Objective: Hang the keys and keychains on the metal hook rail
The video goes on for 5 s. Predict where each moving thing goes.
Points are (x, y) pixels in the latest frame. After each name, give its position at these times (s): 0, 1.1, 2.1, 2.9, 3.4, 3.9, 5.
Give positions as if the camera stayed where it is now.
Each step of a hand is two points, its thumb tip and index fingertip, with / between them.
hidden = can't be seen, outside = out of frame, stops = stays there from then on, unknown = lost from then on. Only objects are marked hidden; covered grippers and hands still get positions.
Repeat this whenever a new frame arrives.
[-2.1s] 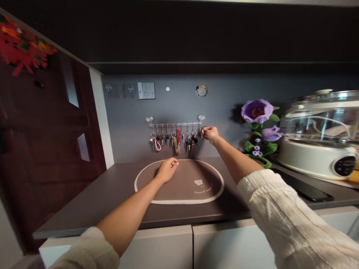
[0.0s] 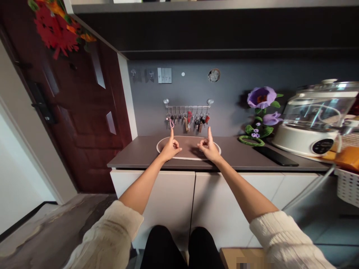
pink loop keychain with bell: (171, 123) (175, 122) (180, 111) (181, 144) stops
small black-headed key set: (176, 120) (175, 118) (173, 105) hidden hidden hidden hidden
silver keys on ring: (179, 120) (179, 118) (177, 106) hidden hidden hidden hidden
keys with red fob: (207, 119) (206, 119) (212, 106) (190, 139) stops
bunch of large black keys: (200, 123) (199, 122) (203, 110) (194, 143) stops
left hand: (182, 149)/(173, 129) (179, 119)/(173, 117) (182, 106)/(175, 105) (185, 149)/(188, 139) (186, 148)/(185, 145) (184, 147)/(184, 142) (164, 129)/(166, 143)
right hand: (198, 145)/(206, 129) (199, 117)/(207, 116) (204, 104)/(211, 104) (186, 122)/(194, 118) (186, 112)/(186, 115) (189, 117)/(191, 119) (207, 130)/(207, 145)

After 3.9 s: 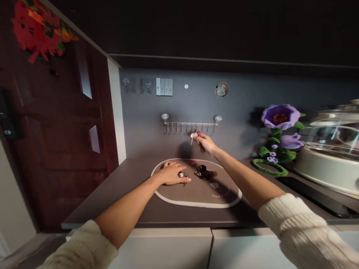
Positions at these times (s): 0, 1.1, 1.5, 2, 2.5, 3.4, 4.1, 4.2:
pink loop keychain with bell: (182, 174) (182, 174) (182, 174) (182, 174) (182, 174) (179, 174) (181, 166) (180, 166)
left hand: (189, 180)/(188, 170) (162, 156)/(164, 178) (162, 158)/(163, 179) (180, 157)/(178, 163) (177, 163)/(180, 163) (177, 164)/(179, 167) (176, 157)/(179, 159) (176, 157)/(179, 158)
right hand: (193, 137)/(195, 139) (222, 159)/(224, 181) (222, 160)/(224, 183) (201, 153)/(198, 166) (192, 159)/(188, 156) (190, 163)/(185, 161) (189, 161)/(185, 159) (188, 160)/(185, 158)

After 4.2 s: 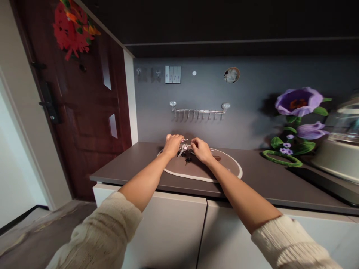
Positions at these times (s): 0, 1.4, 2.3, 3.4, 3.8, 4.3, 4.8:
pink loop keychain with bell: (183, 146) (191, 141) (186, 151) (179, 134) (172, 126) (172, 124) (172, 127)
left hand: (182, 140)/(184, 142) (185, 139)/(188, 139) (187, 138)/(188, 142) (172, 129)/(175, 131) (161, 131)/(165, 131) stops
right hand: (192, 144)/(190, 142) (196, 135)/(195, 137) (192, 136)/(192, 136) (184, 126)/(186, 129) (178, 117)/(179, 118) (178, 116)/(177, 117) (178, 121)/(177, 122)

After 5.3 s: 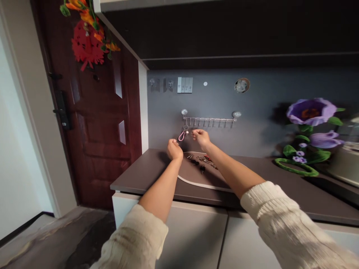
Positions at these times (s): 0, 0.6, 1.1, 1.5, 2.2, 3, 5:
small black-headed key set: hidden hidden (195, 161) (194, 161) (196, 153) (198, 153) (189, 133)
left hand: (174, 141)/(177, 141) (192, 153)/(193, 155) (194, 160)/(195, 161) (194, 156)/(195, 158) (194, 149)/(195, 149) (196, 148)/(198, 149) (181, 147)/(182, 147)
right hand: (193, 131)/(193, 133) (202, 155)/(200, 156) (200, 161)/(197, 161) (199, 160)/(197, 159) (198, 151)/(198, 152) (200, 150)/(200, 151) (194, 129)/(193, 129)

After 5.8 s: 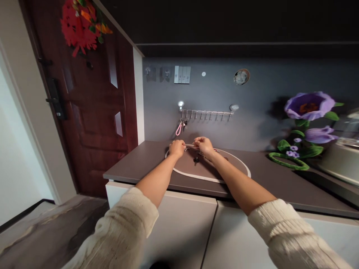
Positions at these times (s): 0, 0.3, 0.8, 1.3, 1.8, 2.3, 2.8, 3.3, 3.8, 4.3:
silver keys on ring: (186, 148) (186, 148) (186, 149) (183, 149) (186, 145) (186, 144) (187, 139) (193, 140) (195, 140) (194, 127)
left hand: (185, 146)/(186, 146) (187, 151)/(186, 149) (184, 149)/(184, 150) (182, 142)/(182, 144) (182, 135)/(184, 137) (183, 133)/(186, 135) (179, 132)/(181, 135) (188, 141)/(188, 146) (188, 145)/(188, 146) (186, 145)/(185, 147)
right hand: (196, 141)/(195, 140) (195, 146)/(193, 145) (194, 147)/(191, 147) (195, 146)/(192, 146) (192, 145)/(190, 143) (188, 145)/(188, 143) (192, 140)/(192, 140) (196, 135)/(196, 137) (197, 136)/(196, 138) (197, 122)/(196, 124)

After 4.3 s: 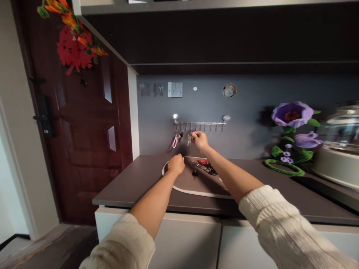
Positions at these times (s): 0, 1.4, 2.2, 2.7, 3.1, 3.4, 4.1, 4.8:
black-capped keys on ring: (195, 173) (195, 173) (195, 173) (195, 173) (193, 171) (193, 168) (194, 161) (196, 161)
left hand: (183, 158)/(182, 160) (181, 158)/(182, 160) (195, 168)/(193, 169) (195, 171)/(194, 173) (194, 168)/(192, 169) (194, 163)/(192, 163) (193, 157)/(191, 157) (196, 156)/(193, 156)

